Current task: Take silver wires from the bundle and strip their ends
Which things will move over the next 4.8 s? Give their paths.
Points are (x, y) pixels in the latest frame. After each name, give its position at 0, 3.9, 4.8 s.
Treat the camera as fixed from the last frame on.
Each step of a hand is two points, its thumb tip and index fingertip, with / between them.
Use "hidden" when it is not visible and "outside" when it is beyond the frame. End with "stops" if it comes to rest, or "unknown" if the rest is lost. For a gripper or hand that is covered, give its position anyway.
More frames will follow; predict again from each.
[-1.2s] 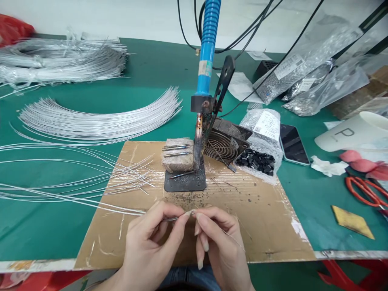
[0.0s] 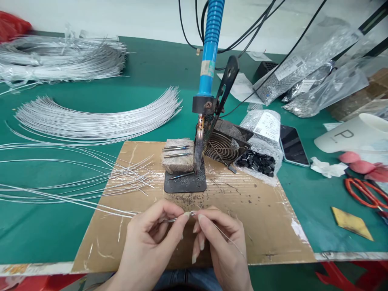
small bunch of long silver wires: (102, 208) (37, 199) (110, 222)
left hand: (185, 215)/(183, 227) (94, 191)/(83, 204) (120, 218)/(115, 226)
right hand: (201, 217)/(192, 220) (245, 215)/(228, 223) (201, 232)/(204, 252)

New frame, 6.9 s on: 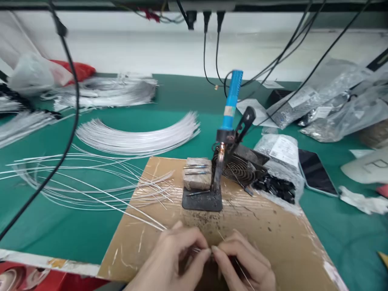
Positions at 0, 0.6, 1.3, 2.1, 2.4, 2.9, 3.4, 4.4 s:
small bunch of long silver wires: (130, 211) (140, 210) (140, 212) (140, 211) (140, 211) (141, 213) stops
left hand: (202, 247)/(201, 264) (202, 236)/(198, 249) (206, 239)/(202, 252) (205, 240)/(198, 256) (205, 239)/(201, 252) (202, 238)/(202, 247) (205, 237)/(204, 246) (204, 235)/(205, 243)

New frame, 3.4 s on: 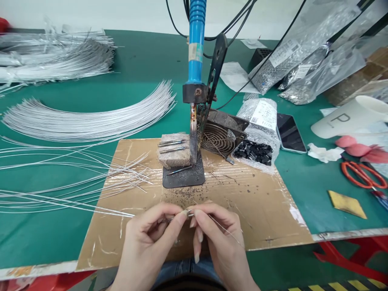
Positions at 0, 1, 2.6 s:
right hand: (198, 212)/(191, 213) (195, 215)/(190, 216) (198, 214)/(194, 225)

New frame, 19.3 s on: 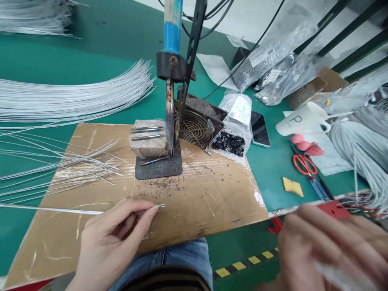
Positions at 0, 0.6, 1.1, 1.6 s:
small bunch of long silver wires: (70, 211) (42, 211) outside (11, 215)
short thin solder wire: (209, 206) hidden hidden (195, 213)
left hand: (154, 210)/(153, 214) (152, 207)/(153, 214) (145, 203)/(146, 213) (144, 201)/(146, 209)

